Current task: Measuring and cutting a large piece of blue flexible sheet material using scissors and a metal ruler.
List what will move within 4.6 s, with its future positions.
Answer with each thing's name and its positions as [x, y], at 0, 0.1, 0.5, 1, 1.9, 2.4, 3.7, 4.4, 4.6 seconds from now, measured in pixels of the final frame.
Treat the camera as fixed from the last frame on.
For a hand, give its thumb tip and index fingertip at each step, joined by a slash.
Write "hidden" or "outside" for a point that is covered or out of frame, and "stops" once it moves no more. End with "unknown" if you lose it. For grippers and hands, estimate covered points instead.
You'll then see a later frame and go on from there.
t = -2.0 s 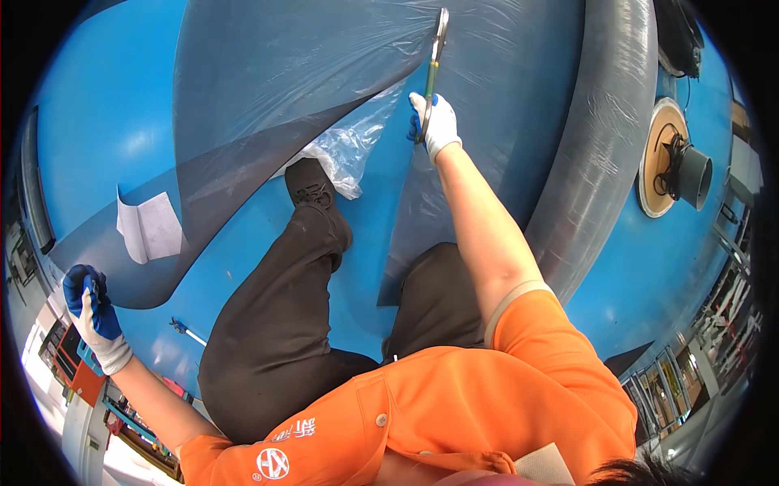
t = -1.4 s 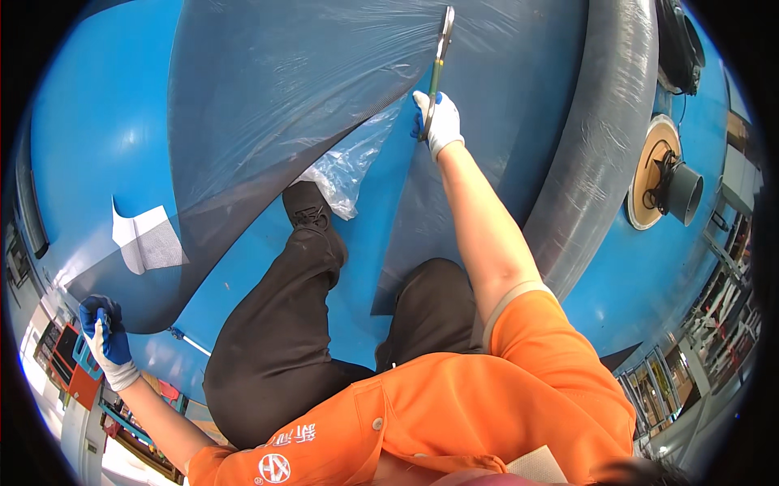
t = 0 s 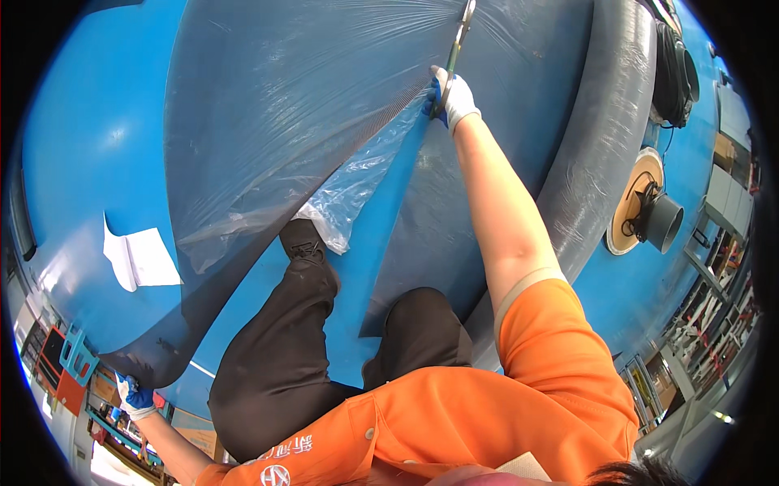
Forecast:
green-handled shears: [456, 51] [457, 50] [461, 40] [463, 38] [458, 44] [445, 80] [454, 52] [452, 63] [452, 63]
dark mesh sheet: [274, 140] [273, 139] [275, 135] [277, 134] [270, 130] [261, 121] [265, 117] stops
left hand: [129, 380]/[120, 350] [128, 379]/[120, 350] [126, 371]/[122, 349] [127, 370]/[122, 346] [123, 365]/[117, 341] [105, 346]/[101, 331] [98, 335]/[96, 323] stops
right hand: [430, 68]/[429, 84] [431, 68]/[432, 85] [435, 57]/[439, 70] [438, 56]/[439, 71] [435, 58]/[432, 72] [420, 101]/[419, 112] [430, 63]/[427, 77] [428, 78]/[427, 91] [428, 78]/[429, 92]

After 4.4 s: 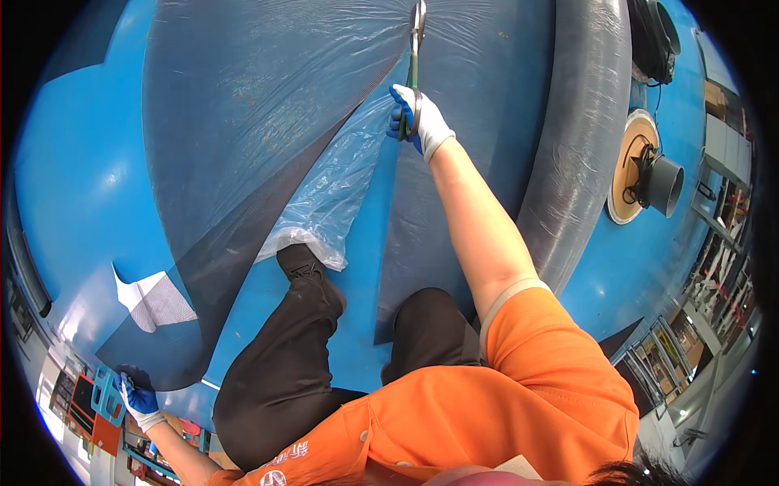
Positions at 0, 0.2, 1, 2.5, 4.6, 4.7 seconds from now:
green-handled shears: [414, 63] [413, 63] [416, 52] [423, 5] [441, 300] [446, 301]
dark mesh sheet: [243, 146] [243, 145] [245, 146] [253, 145] [232, 113] [227, 110]
left hand: [123, 377]/[118, 367] [122, 376]/[117, 366] [124, 375]/[120, 364] [135, 389]/[131, 376] [103, 397]/[99, 395] [100, 402]/[96, 401]
right hand: [392, 84]/[394, 97] [392, 84]/[397, 97] [394, 72]/[397, 88] [404, 21]/[404, 38] [432, 337]/[437, 336] [438, 335]/[442, 336]

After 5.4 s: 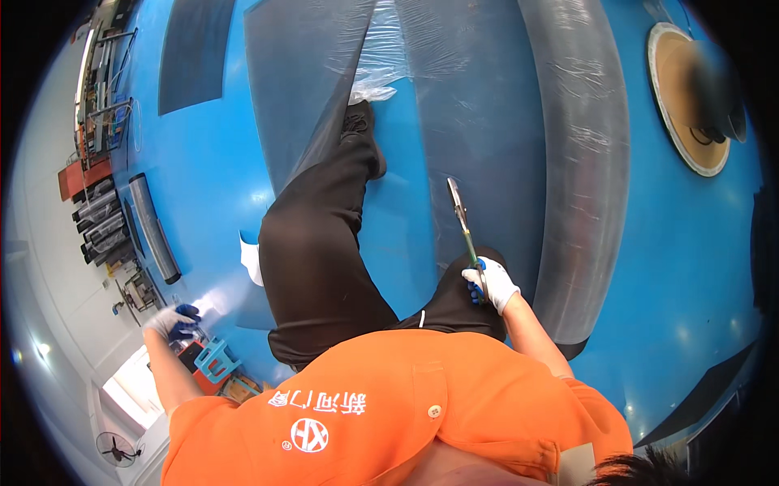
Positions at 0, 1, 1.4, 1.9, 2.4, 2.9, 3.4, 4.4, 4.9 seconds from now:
green-handled shears: [467, 236] [418, 61] [402, 22] [396, 2] outside outside outside outside outside
dark mesh sheet: [302, 97] [306, 58] [302, 53] [302, 48] [302, 48] [300, 51] [298, 54] stops
left hand: [193, 320]/[197, 313] [307, 106]/[303, 99] [291, 101]/[290, 95] [286, 101]/[288, 92] [287, 104]/[290, 94] [290, 106]/[290, 95] [292, 110]/[293, 98] [286, 112]/[287, 102] [285, 114]/[285, 104]
right hand: [463, 273]/[470, 277] [415, 90]/[422, 95] [396, 31]/[401, 47] [387, 17]/[399, 27] [388, 14]/[404, 26] [389, 10]/[403, 20] outside/[395, 9] outside outside

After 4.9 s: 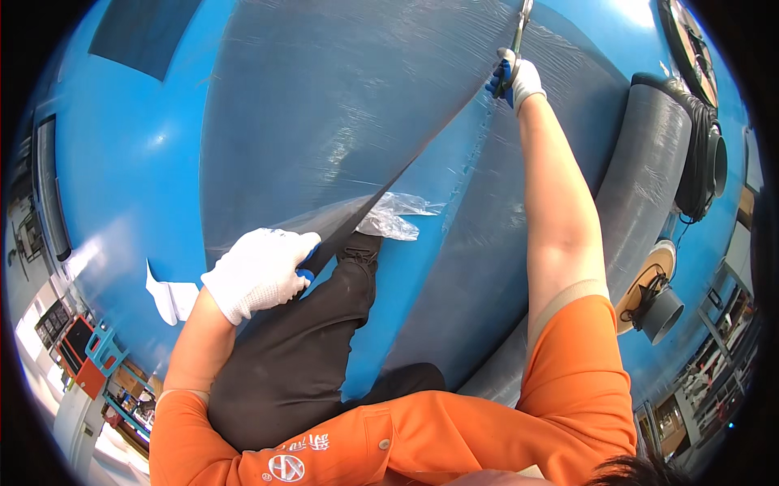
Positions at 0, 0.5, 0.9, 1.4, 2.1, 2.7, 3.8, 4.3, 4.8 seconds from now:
green-handled shears: [515, 44] [485, 131] [456, 227] [512, 87] [422, 316] [486, 144] [453, 351] [445, 320] [444, 296]
dark mesh sheet: [326, 128] [319, 165] [331, 222] [315, 212] [338, 243] [328, 245] [418, 322] stops
left hand: [304, 275]/[303, 250] [278, 287]/[273, 260] [302, 298]/[298, 258] [299, 290]/[293, 269] [319, 289]/[317, 259] [315, 287]/[310, 258] [432, 225]/[427, 211] [429, 211]/[424, 206] [433, 214]/[423, 205]
right hand: [498, 47]/[496, 64] [464, 155]/[462, 165] [450, 265]/[468, 236] [504, 102]/[507, 101] [427, 349]/[436, 323] [483, 165]/[494, 149] [443, 384]/[439, 371] [439, 349]/[432, 338] [442, 323]/[431, 318]

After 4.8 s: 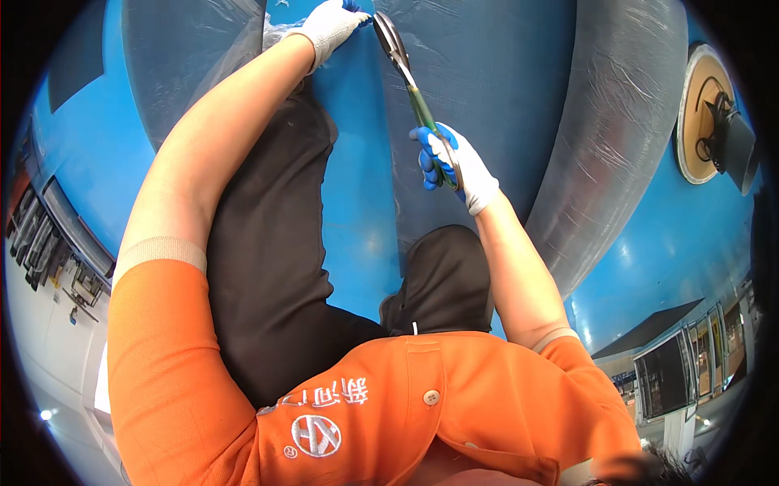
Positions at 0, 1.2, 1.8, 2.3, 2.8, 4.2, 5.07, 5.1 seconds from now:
green-handled shears: [415, 97] [417, 123] [434, 229] [465, 247] [448, 251] [380, 190] [303, 298] [303, 298]
dark mesh sheet: [189, 51] [189, 51] [194, 89] [148, 158] [193, 303] [202, 188] [207, 361] [211, 367]
clear plastic film: [273, 36] [273, 36] [273, 36] [273, 36] [272, 168] [294, 99] stops
left hand: [368, 17]/[358, 17] [357, 16]/[348, 3] [269, 115]/[228, 103] [181, 196]/[170, 196] [103, 396]/[86, 391] [272, 266]/[279, 278] [209, 321]/[208, 315] [207, 322]/[207, 316]
right hand: [422, 133]/[414, 138] [415, 154]/[416, 163] [427, 257]/[436, 254] [445, 249]/[449, 245] [443, 249]/[449, 245] [397, 227]/[410, 210] [264, 292]/[236, 291] [256, 303]/[227, 308]

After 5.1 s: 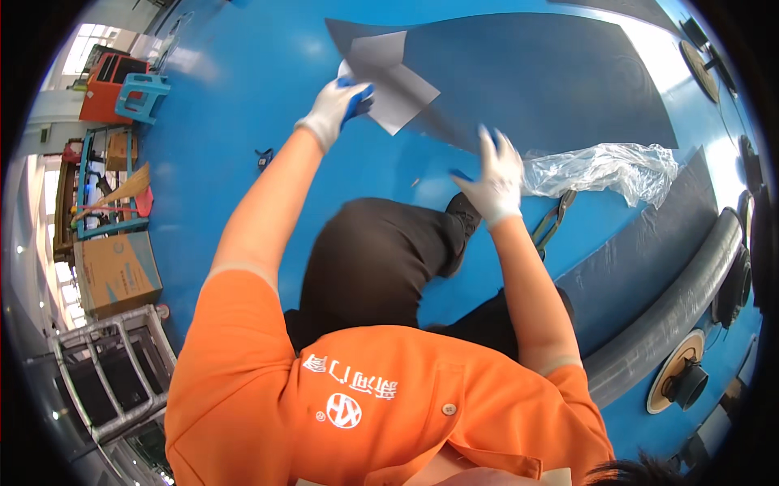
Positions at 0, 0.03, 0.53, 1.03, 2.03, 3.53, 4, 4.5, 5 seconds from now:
green-handled shears: [551, 222] [551, 222] [551, 222] [551, 222] [553, 231] [545, 227] [543, 235] [414, 205] [377, 210]
dark mesh sheet: [517, 83] [521, 86] [511, 72] [449, 46] [438, 107] [461, 107] [468, 87] [467, 96] [462, 103]
white paper pad: [389, 83] [389, 83] [378, 83] [370, 90] [238, 124] stops
left hand: [368, 87]/[365, 87] [376, 83]/[372, 84] [405, 114]/[400, 112] [369, 104]/[365, 87] [326, 130]/[325, 131] [363, 127]/[367, 126] [368, 127]/[369, 125] [373, 127]/[375, 129] [375, 129]/[375, 132]
right hand: [466, 173]/[488, 136] [450, 164]/[468, 122] [485, 91]/[491, 83] [482, 29]/[492, 21] [535, 239]/[549, 247] [526, 250]/[567, 248] [521, 262]/[540, 258] [409, 238]/[419, 236] [382, 246]/[386, 245]

